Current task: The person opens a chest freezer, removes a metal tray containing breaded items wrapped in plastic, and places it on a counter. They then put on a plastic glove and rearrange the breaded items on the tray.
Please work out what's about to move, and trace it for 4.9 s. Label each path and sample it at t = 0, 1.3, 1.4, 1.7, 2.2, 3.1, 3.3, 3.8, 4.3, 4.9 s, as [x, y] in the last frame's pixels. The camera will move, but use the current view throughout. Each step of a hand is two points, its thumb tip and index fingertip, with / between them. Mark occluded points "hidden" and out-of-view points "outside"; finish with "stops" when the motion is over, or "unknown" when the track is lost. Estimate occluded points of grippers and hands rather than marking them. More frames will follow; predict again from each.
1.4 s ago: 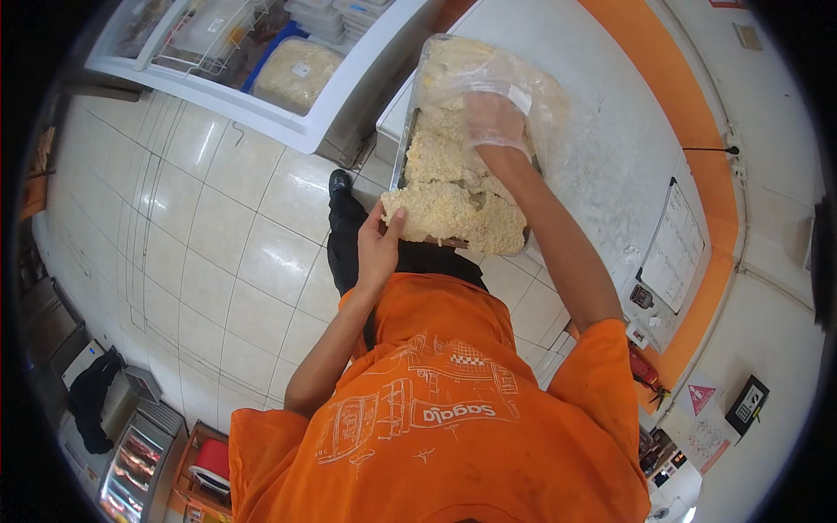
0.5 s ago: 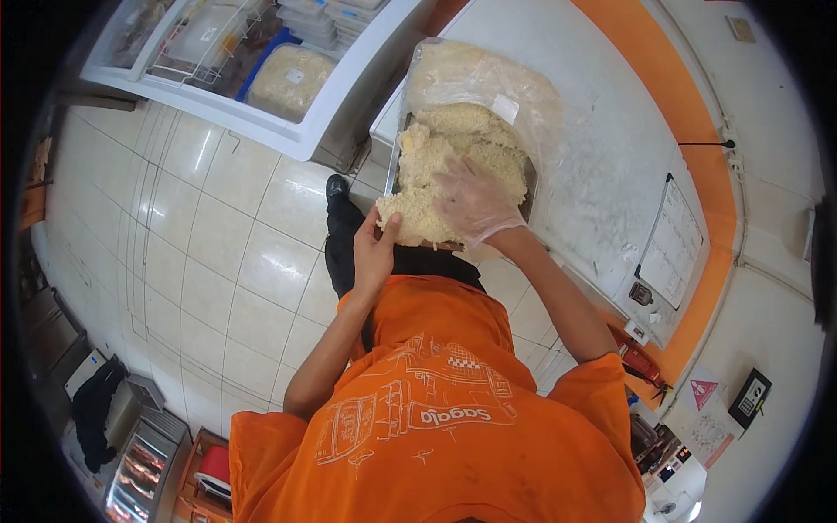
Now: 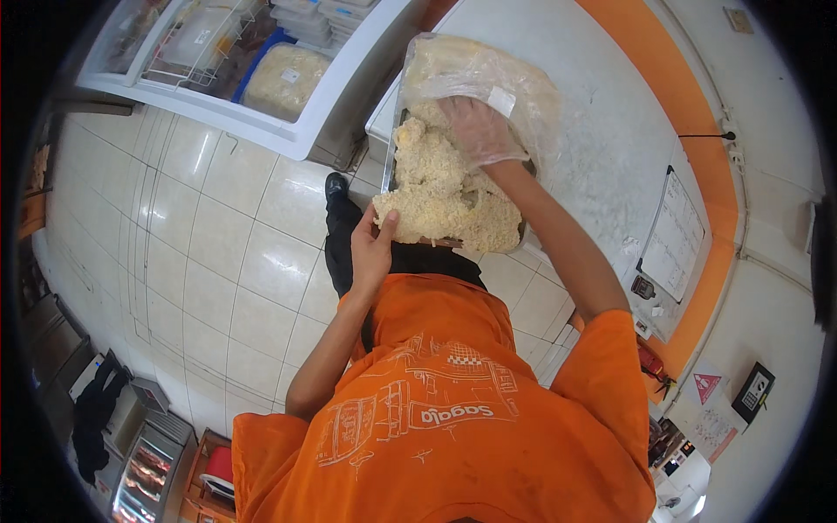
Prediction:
breaded cutlet: [466, 131] [490, 133] [491, 134] [505, 169] [510, 175] stops
large pointed breaded cutlet: hidden hidden hidden hidden hidden [490, 134] [490, 134] [483, 129] [492, 132] [418, 208]
left hand: [396, 210]/[393, 197] [391, 213]/[391, 200] [391, 211]/[390, 199] [389, 211]/[389, 199] [393, 210]/[392, 198] [391, 212]/[393, 199] [390, 212]/[391, 200] [393, 211]/[392, 197] [395, 210]/[394, 198] [367, 209]/[385, 198]
right hand: [459, 117]/[448, 93] [490, 131]/[495, 103] [503, 119]/[502, 104] [505, 114]/[504, 112] [531, 139]/[527, 132] [516, 227]/[517, 204] [456, 226]/[468, 200] [468, 127]/[504, 102] [524, 129]/[518, 115] [453, 196]/[435, 184]

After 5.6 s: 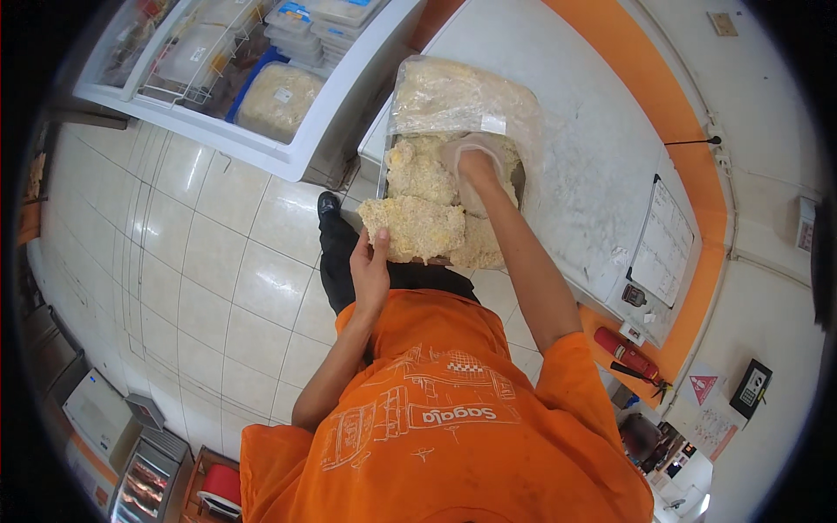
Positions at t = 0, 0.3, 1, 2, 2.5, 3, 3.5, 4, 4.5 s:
oval breaded cutlet: hidden [460, 151] [451, 148] [420, 174] stops
right hand: [446, 150]/[454, 147] [443, 144]/[451, 137] [452, 133]/[464, 126] [451, 193]/[450, 175] [456, 150]/[481, 165] [464, 148]/[476, 151] [494, 154]/[502, 152] [481, 151]/[505, 141] [505, 141]/[511, 148]

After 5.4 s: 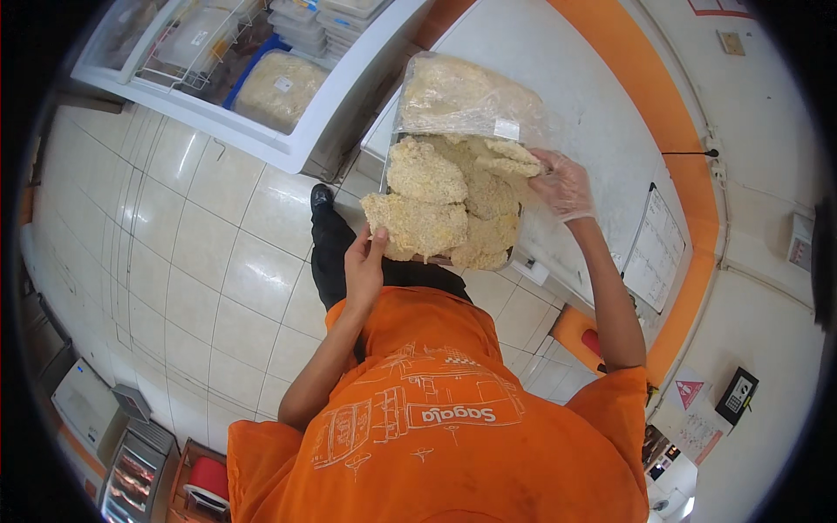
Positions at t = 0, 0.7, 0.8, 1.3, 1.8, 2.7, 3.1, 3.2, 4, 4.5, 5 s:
breaded cutlet: [511, 157] [497, 194] [497, 194] [507, 203] stops
breaded cutlet: hidden hidden hidden [479, 154] [465, 149] [434, 195] [434, 215] stops
right hand: [529, 175]/[527, 148] [500, 218]/[505, 177] [497, 217]/[505, 169] [486, 229]/[492, 178] [481, 134]/[491, 116] [463, 200]/[436, 187] [468, 224]/[439, 217] [480, 208]/[451, 194] [453, 105]/[455, 86] [498, 154]/[497, 135] [483, 143]/[482, 138]

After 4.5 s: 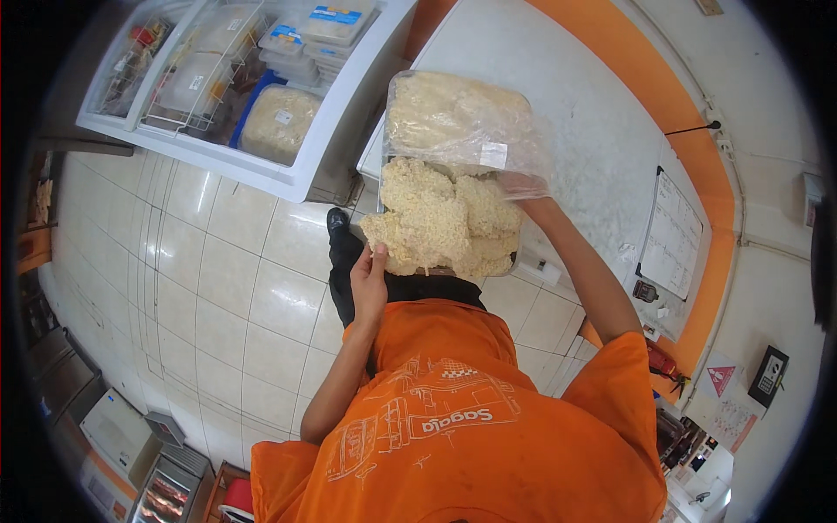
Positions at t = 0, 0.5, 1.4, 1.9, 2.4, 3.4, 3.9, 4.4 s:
clear plastic wrap with white label: [464, 124] [464, 124] [464, 124] [464, 124] [464, 124] [464, 124] [480, 131] [497, 116]
breaded cutlet: hidden hidden hidden [447, 161] [458, 178] [440, 233] stops
left hand: [380, 244]/[386, 236] [379, 245]/[387, 238] [379, 245]/[388, 238] [380, 244]/[387, 235] [379, 245]/[386, 236] [364, 248]/[373, 238] [440, 159]/[448, 119] [444, 90]/[452, 72]
right hand: [491, 159]/[488, 140] [474, 150]/[475, 145] [441, 152]/[443, 139] [441, 130]/[436, 114] [475, 185]/[466, 164] [473, 227]/[468, 199] [473, 205]/[476, 186] [453, 160]/[460, 152]

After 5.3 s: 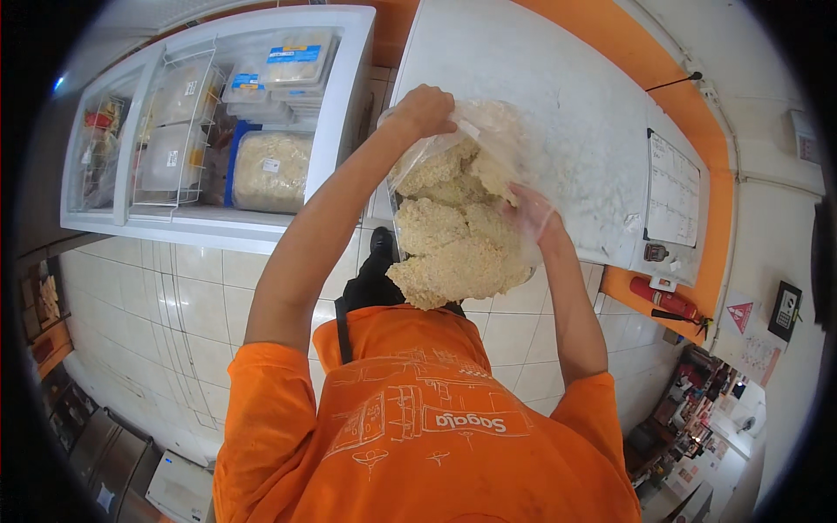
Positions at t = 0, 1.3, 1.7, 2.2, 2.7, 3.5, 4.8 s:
breaded cutlet: [494, 174] [486, 229] stops
left hand: [451, 127]/[439, 114] [469, 126]/[448, 119] [472, 132]/[446, 119] [472, 127]/[445, 114] stops
right hand: [507, 180]/[501, 179] [477, 152]/[480, 148] [479, 147]/[481, 144] [484, 139]/[485, 140] [486, 141]/[487, 142] [493, 140]/[493, 143] [485, 144]/[485, 143]

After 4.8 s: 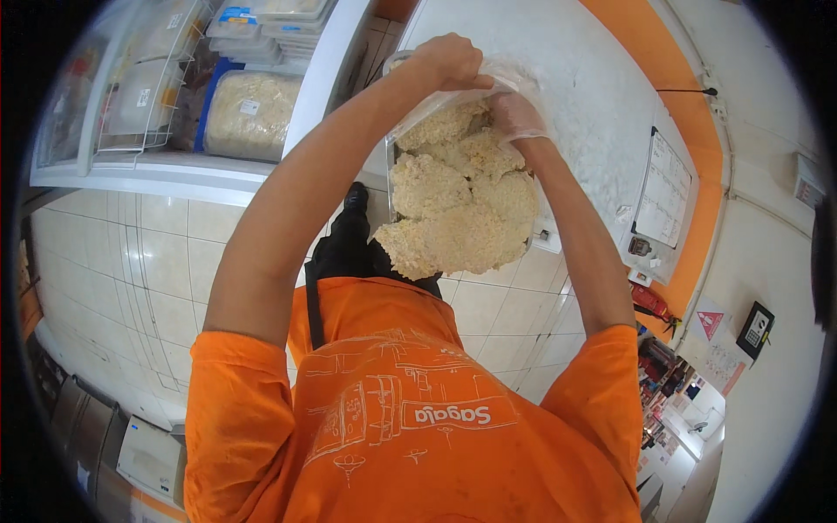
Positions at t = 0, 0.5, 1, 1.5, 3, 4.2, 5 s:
small breaded cutlet: hidden hidden hidden hidden [490, 127] [514, 186] [504, 189]
right hand: [494, 108]/[494, 107] [495, 105]/[497, 105] [501, 117]/[501, 115] [523, 180]/[508, 153] [487, 113]/[493, 109] [543, 195]/[538, 155] [478, 111]/[480, 104]

